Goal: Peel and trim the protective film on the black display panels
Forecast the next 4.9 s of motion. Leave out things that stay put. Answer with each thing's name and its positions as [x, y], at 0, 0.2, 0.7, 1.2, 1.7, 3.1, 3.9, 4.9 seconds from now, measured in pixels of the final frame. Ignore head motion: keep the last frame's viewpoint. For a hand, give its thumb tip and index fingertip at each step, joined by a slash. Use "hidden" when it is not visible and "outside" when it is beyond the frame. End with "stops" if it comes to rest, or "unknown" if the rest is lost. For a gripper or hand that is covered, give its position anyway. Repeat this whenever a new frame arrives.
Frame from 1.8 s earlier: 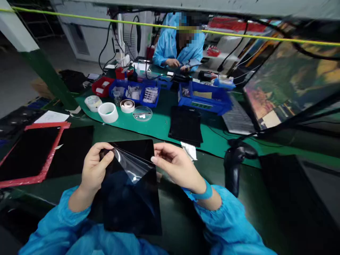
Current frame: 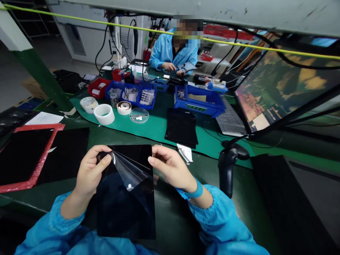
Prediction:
black display panel with clear film: [126, 190] [126, 196] [128, 183] [130, 185] [122, 185] [116, 185] [118, 183] [120, 183]
left hand: [111, 153]/[108, 149] [113, 157]/[112, 152] [109, 154]/[103, 141] [113, 159]/[108, 153] [124, 165]/[135, 147] [121, 167]/[129, 155] [122, 165]/[130, 153] [125, 163]/[132, 152]
right hand: [146, 158]/[152, 163] [154, 146]/[155, 166] [142, 160]/[144, 152] [151, 155]/[158, 168] [134, 150]/[131, 158] [136, 158]/[129, 161] [137, 157]/[132, 160] [139, 156]/[135, 160]

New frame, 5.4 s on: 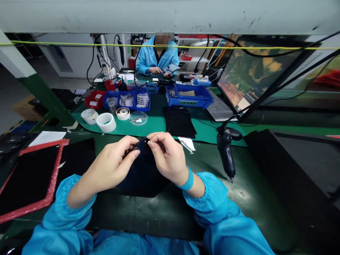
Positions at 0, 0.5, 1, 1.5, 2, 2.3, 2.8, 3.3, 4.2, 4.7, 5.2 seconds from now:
left hand: [138, 150]/[140, 148] [133, 145]/[136, 146] [134, 141]/[131, 147] [133, 142]/[131, 146] [133, 141]/[130, 148] [136, 140]/[130, 148] [135, 138]/[131, 144] [134, 139]/[129, 145] [133, 137]/[130, 142] [135, 135]/[130, 143] [132, 138]/[132, 139]
right hand: [150, 142]/[149, 145] [157, 136]/[161, 141] [161, 133]/[160, 133] [162, 132]/[159, 135] [158, 135]/[155, 134] [158, 136]/[155, 134] [159, 133]/[156, 134] [158, 135]/[154, 135] [158, 134]/[154, 132] [162, 132]/[154, 133] [156, 133]/[160, 143]

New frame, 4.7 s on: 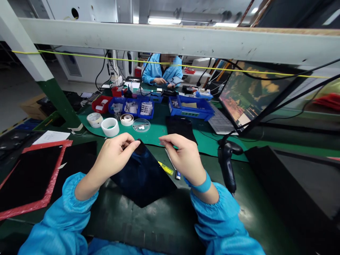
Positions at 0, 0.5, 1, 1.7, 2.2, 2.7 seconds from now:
left hand: [140, 141]/[134, 148] [137, 144]/[136, 145] [137, 145]/[137, 145] [138, 144]/[140, 143] [146, 153]/[141, 154] [142, 147]/[141, 150]
right hand: [165, 141]/[158, 141] [160, 142]/[163, 151] [168, 134]/[169, 142] [148, 147]/[144, 150] [144, 149]/[144, 156] [144, 148]/[139, 150]

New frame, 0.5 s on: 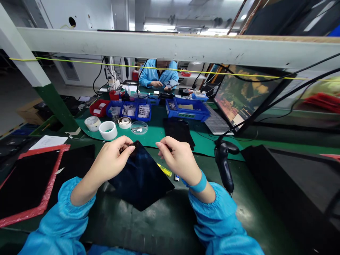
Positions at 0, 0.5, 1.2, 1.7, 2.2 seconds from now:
black display panel with clear film: [140, 178] [139, 178] [141, 179] [141, 183] [140, 185]
left hand: [134, 147]/[133, 147] [135, 148]/[135, 148] [135, 147]/[138, 145] [143, 155]/[139, 156] [140, 150]/[139, 153]
right hand: [156, 144]/[160, 153] [165, 136]/[166, 144] [145, 150]/[141, 152] [141, 151]/[141, 158] [141, 150]/[137, 153]

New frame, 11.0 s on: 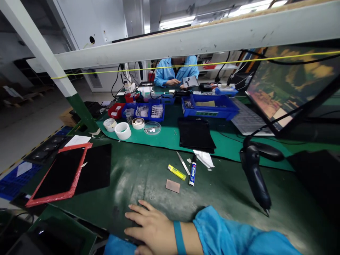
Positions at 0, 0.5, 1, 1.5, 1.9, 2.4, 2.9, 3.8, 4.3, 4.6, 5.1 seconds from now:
black display panel with clear film: hidden hidden [138, 163] [138, 169] [130, 165] [139, 156] [143, 153] [143, 173] [126, 214] [135, 219] [142, 177]
right hand: outside/[124, 233] [141, 187]/[140, 173] [156, 160]/[159, 147] [160, 154]/[158, 146] [153, 168]/[145, 164] [152, 175]/[151, 167] [152, 171]/[150, 163] [148, 205]/[145, 185] [151, 179]/[135, 187] [144, 214]/[140, 209] [152, 172]/[151, 178]

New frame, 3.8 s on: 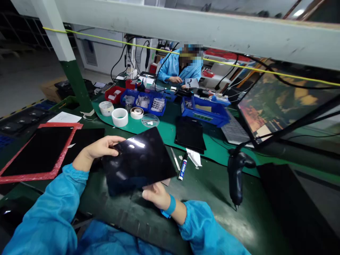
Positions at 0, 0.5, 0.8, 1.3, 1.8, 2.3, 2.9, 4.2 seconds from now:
black display panel with clear film: [139, 162] [118, 201] [127, 206] [142, 166] [149, 165] [152, 168] [150, 171] [142, 208]
left hand: [120, 155]/[128, 143] [116, 177]/[127, 174] [131, 180]/[143, 177] [140, 146]/[140, 135] [140, 146]/[149, 136] [135, 138]/[137, 126] [135, 135]/[138, 125] [144, 152]/[147, 151]
right hand: [141, 194]/[138, 174] [149, 169]/[129, 175] [138, 202]/[132, 197] [153, 163]/[148, 168] [163, 158]/[158, 165] [178, 149]/[164, 147] [174, 151]/[162, 153] [174, 167]/[172, 174]

